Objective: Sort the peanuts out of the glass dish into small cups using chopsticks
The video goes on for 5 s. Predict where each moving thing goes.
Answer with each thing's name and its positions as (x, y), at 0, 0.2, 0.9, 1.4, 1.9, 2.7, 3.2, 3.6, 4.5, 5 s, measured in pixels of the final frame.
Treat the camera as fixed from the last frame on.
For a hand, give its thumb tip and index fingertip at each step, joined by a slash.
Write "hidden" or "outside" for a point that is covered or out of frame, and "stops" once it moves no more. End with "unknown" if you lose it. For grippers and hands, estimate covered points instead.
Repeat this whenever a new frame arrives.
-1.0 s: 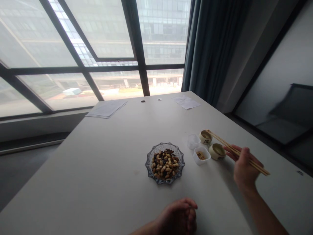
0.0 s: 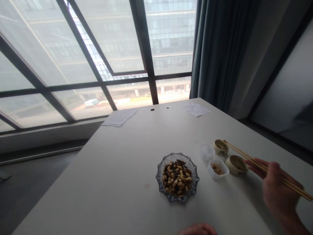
pair of wooden chopsticks: (267, 169) (265, 168) (253, 168) (228, 182) (221, 186) (281, 174) (256, 175) (227, 185) (283, 176) (287, 175)
right hand: (267, 159)/(256, 160) (267, 158)/(254, 158) (260, 161)/(243, 160) (236, 174)/(218, 175) (226, 175)/(212, 180) (287, 157)/(265, 167) (270, 165)/(244, 168) (229, 176)/(216, 178) (291, 161)/(265, 167) (296, 159)/(274, 167)

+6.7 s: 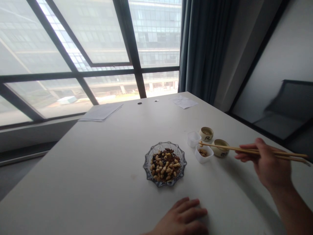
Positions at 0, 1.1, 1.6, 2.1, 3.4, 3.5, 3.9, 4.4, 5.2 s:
pair of wooden chopsticks: (254, 152) (200, 166) (199, 165) (249, 151) (196, 167) (194, 168) (191, 171) (194, 166) (241, 150)
peanut: hidden hidden (168, 154) (200, 146) hidden hidden hidden hidden hidden
right hand: (253, 138)/(241, 146) (199, 163)/(191, 163) (199, 160)/(191, 161) (246, 138)/(239, 145) (194, 167)/(187, 166) (192, 171)/(185, 169) (190, 177)/(181, 172) (195, 162)/(186, 165) (241, 140)/(231, 145)

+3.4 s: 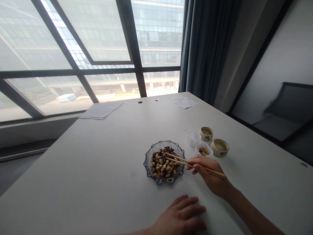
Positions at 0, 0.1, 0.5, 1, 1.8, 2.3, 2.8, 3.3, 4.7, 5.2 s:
pair of wooden chopsticks: (196, 166) (194, 167) (190, 169) (193, 165) (240, 150) (246, 148) (197, 162) stops
left hand: (199, 234)/(203, 226) (199, 234)/(203, 226) (199, 233)/(203, 227) (199, 234)/(204, 227) outside/(204, 228) outside/(203, 229) outside/(204, 227) outside/(204, 228) outside/(204, 227) (200, 234)/(204, 226)
right hand: (194, 165)/(186, 164) (191, 169)/(184, 168) (189, 175)/(181, 170) (195, 160)/(186, 164) (240, 140)/(230, 145) (251, 137)/(236, 143) (198, 159)/(190, 160) (196, 156)/(188, 158) (195, 159)/(188, 159) (198, 155)/(190, 156)

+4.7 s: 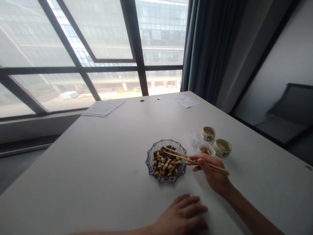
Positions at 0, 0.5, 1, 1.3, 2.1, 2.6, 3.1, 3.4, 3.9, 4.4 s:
pair of wooden chopsticks: (197, 161) (198, 159) (243, 144) (244, 145) (212, 168) (214, 171) (220, 167) (255, 157) (243, 161) (211, 170)
peanut: hidden (168, 148) (212, 126) hidden hidden hidden hidden hidden hidden hidden
peanut: hidden hidden hidden hidden (178, 158) (178, 158) (180, 154) (203, 143) hidden hidden
right hand: (197, 158)/(190, 159) (200, 154)/(192, 155) (246, 136)/(236, 138) (248, 137)/(236, 139) (207, 159)/(200, 165) (207, 160)/(202, 169) (215, 157)/(207, 162) (256, 144)/(243, 149) (242, 150)/(227, 152) (205, 160)/(199, 168)

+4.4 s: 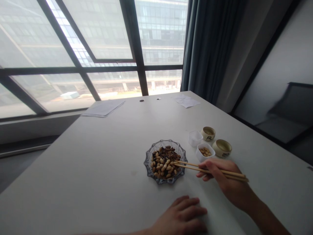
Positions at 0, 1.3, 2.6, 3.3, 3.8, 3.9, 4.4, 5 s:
pair of wooden chopsticks: (210, 171) (256, 155) (219, 168) (257, 154) (208, 171) (205, 172) (201, 175) (256, 155)
right hand: (205, 161)/(198, 169) (260, 143)/(250, 148) (214, 157)/(208, 162) (262, 140)/(248, 148) (204, 166)/(197, 171) (201, 171)/(194, 174) (197, 176)/(190, 177) (254, 143)/(245, 147)

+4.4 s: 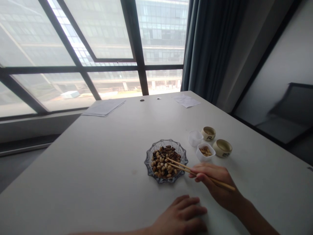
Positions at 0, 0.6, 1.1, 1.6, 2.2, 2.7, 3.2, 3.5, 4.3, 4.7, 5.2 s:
pair of wooden chopsticks: (201, 174) (256, 155) (236, 164) (203, 172) (207, 170) (228, 161) (257, 154) (234, 163) (213, 166) (258, 154) (248, 156)
peanut: hidden hidden hidden hidden hidden hidden hidden hidden (172, 163) (207, 145) hidden
left hand: (201, 234)/(204, 227) outside/(204, 228) outside/(204, 228) outside/(204, 227) outside/(204, 228) outside/(204, 228) outside/(203, 230) stops
right hand: (198, 175)/(190, 176) (254, 143)/(245, 147) (236, 152)/(223, 156) (200, 169)/(192, 174) (203, 163)/(196, 169) (228, 151)/(218, 155) (263, 141)/(253, 149) (237, 149)/(224, 156) (216, 155)/(207, 163) (267, 140)/(253, 149) (253, 144)/(237, 151)

